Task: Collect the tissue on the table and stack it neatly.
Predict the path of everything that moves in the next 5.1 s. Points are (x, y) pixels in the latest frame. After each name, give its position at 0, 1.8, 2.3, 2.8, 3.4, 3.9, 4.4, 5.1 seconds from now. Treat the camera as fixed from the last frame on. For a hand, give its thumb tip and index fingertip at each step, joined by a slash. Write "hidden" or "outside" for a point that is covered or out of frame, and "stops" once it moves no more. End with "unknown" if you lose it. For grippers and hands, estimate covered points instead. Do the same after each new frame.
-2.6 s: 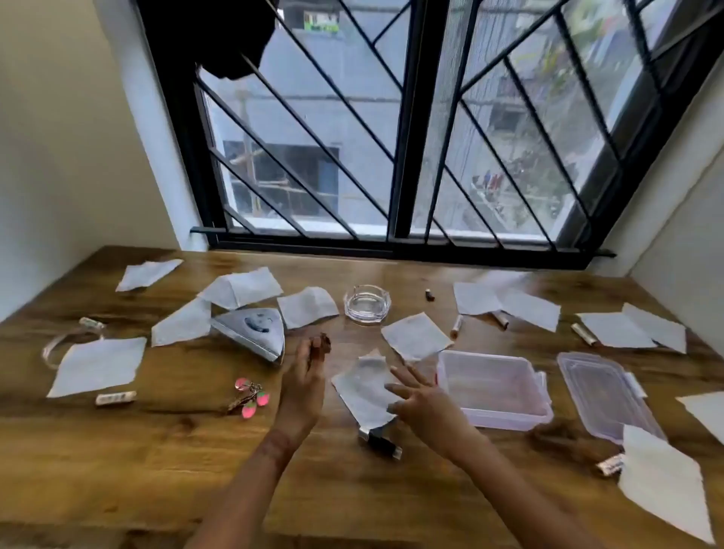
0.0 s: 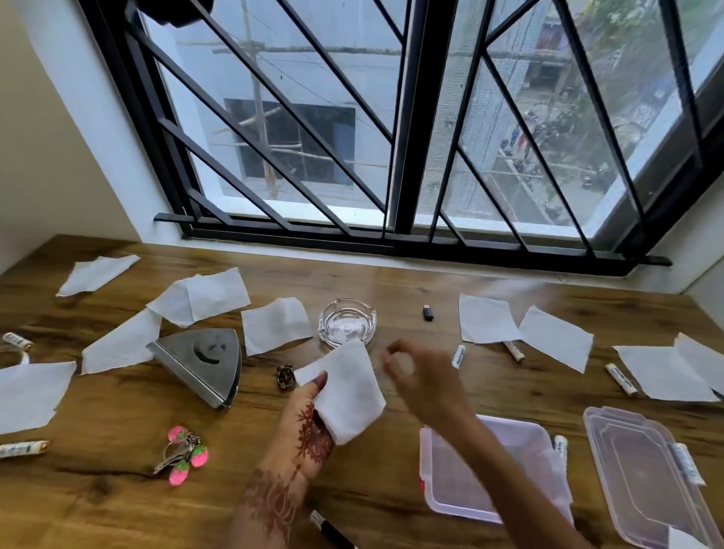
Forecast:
white tissue stack: (343, 391) (392, 401) (446, 390) (498, 380) (538, 394) (559, 403) (549, 394) (562, 395)
white tissue: (486, 319) (394, 391) hidden hidden hidden hidden hidden hidden
white tissue: (557, 337) (557, 337) (557, 337) (561, 333) (535, 393) (560, 401) hidden hidden
white tissue: (663, 372) (663, 372) (663, 372) (663, 372) (663, 372) (663, 372) (660, 367) (651, 349)
left hand: (332, 371)/(352, 383) (382, 377)/(400, 371) unknown
right hand: (380, 350)/(381, 352) (474, 365)/(466, 362) (615, 372)/(594, 353) (588, 353)/(585, 351) (550, 374)/(536, 369) (601, 363)/(587, 358) (655, 394)/(650, 386) (676, 346)/(669, 346)

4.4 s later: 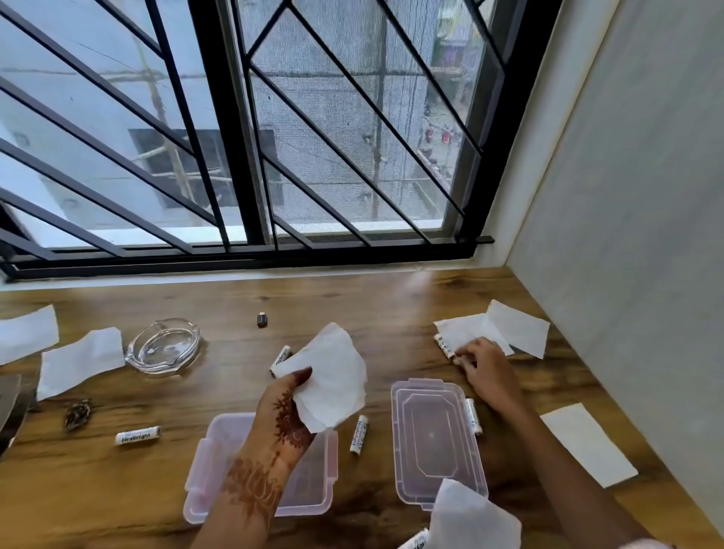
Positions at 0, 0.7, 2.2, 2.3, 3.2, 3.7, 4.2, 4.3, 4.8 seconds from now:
white tissue stack: (328, 377) (336, 375) (332, 374) (331, 373) (374, 385) (401, 394) (411, 405) (413, 407) (375, 431)
white tissue: (469, 333) (421, 317) (336, 371) (334, 371) hidden hidden hidden hidden hidden
white tissue: (519, 328) (519, 328) (504, 334) (468, 318) (380, 384) (407, 392) (418, 404) hidden hidden
white tissue: (589, 445) (589, 445) (589, 445) (589, 445) (589, 445) (580, 443) (502, 407) (459, 393) (381, 432)
left hand: (317, 366)/(323, 353) (322, 361)/(329, 348) (315, 357)/(321, 341) (311, 355)/(319, 339) (367, 356)/(376, 364) (378, 372)/(396, 362) (383, 381)/(409, 374) (387, 379)/(421, 378) (359, 400)/(381, 399)
right hand: (458, 358)/(457, 352) (422, 311)/(418, 312) (477, 335)/(476, 336) (477, 319)/(476, 326) (426, 376)/(418, 360) (541, 462)/(544, 432) (497, 375)/(495, 375) (454, 367)/(448, 368) (415, 404)/(398, 378)

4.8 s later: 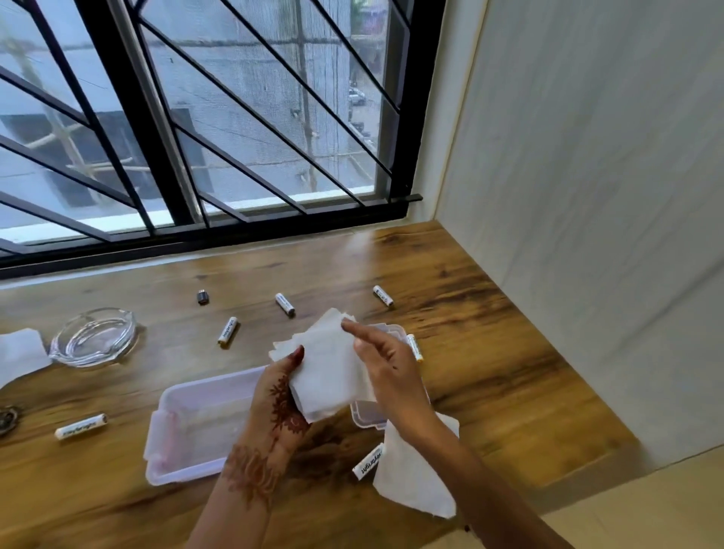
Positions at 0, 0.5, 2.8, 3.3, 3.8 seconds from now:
white tissue stack: (325, 367) (287, 460) outside outside outside
white tissue: (329, 367) (279, 507) hidden hidden hidden
white tissue: (414, 472) (415, 473) outside hidden hidden
white tissue: (23, 354) (23, 354) outside outside outside
left hand: (307, 344)/(328, 341) (268, 438)/(276, 423) outside unknown
right hand: (356, 336)/(339, 317) (423, 490)/(414, 468) outside outside outside

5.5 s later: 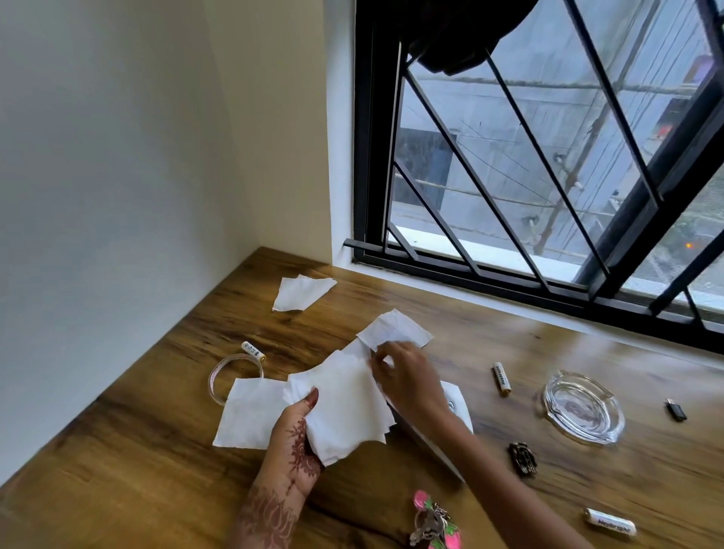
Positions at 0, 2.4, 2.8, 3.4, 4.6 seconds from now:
white tissue stack: (343, 405) hidden hidden (197, 442) (250, 414)
white tissue: (356, 350) (356, 350) (356, 350) (356, 350) (277, 358)
white tissue: (249, 413) (265, 401) (248, 400) (216, 432) (257, 411)
right hand: (370, 359)/(375, 362) (219, 443)/(222, 416) (233, 401)/(230, 393) (191, 474)/(181, 440) (265, 381)/(264, 383)

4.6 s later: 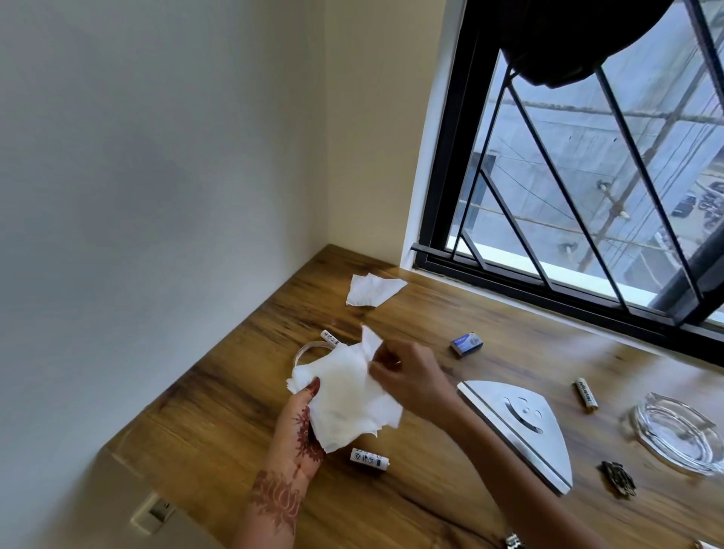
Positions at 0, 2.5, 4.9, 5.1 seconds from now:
white tissue stack: (345, 396) (321, 390) (434, 416) (430, 416)
white tissue: (366, 291) (327, 387) hidden hidden
white tissue: (389, 288) (389, 288) (422, 409) hidden
left hand: (325, 377)/(335, 386) (315, 378)/(327, 382) (425, 400)/(425, 397) (421, 398)/(421, 395)
right hand: (367, 364)/(367, 366) (341, 362)/(337, 348) (543, 436)/(553, 458) (538, 432)/(555, 449)

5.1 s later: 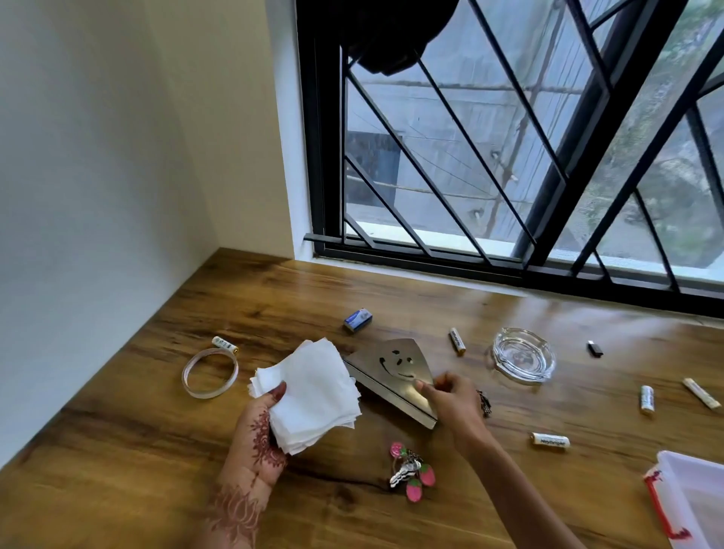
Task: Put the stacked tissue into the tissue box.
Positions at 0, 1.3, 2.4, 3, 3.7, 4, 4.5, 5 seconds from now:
white tissue stack: (309, 394) (354, 381) (398, 314) (372, 313) (396, 349) (394, 349) (395, 350) (417, 343)
metal smiley-face tissue holder: (395, 375) (399, 343) (399, 343) (399, 343) (399, 343) (399, 343) (397, 366) (425, 356)
left hand: (296, 380)/(301, 377) (334, 358)/(341, 361) (389, 297)/(398, 293) (364, 290)/(367, 298) (376, 320)/(390, 314) (372, 322)/(387, 315) (384, 369)/(382, 348) (408, 387)/(429, 364)
right hand: (412, 383)/(425, 393) (390, 356)/(402, 333) (398, 349)/(414, 328) (395, 323)/(394, 325) (397, 382)/(408, 366) (400, 386)/(410, 374) (395, 388)/(411, 357) (420, 384)/(429, 359)

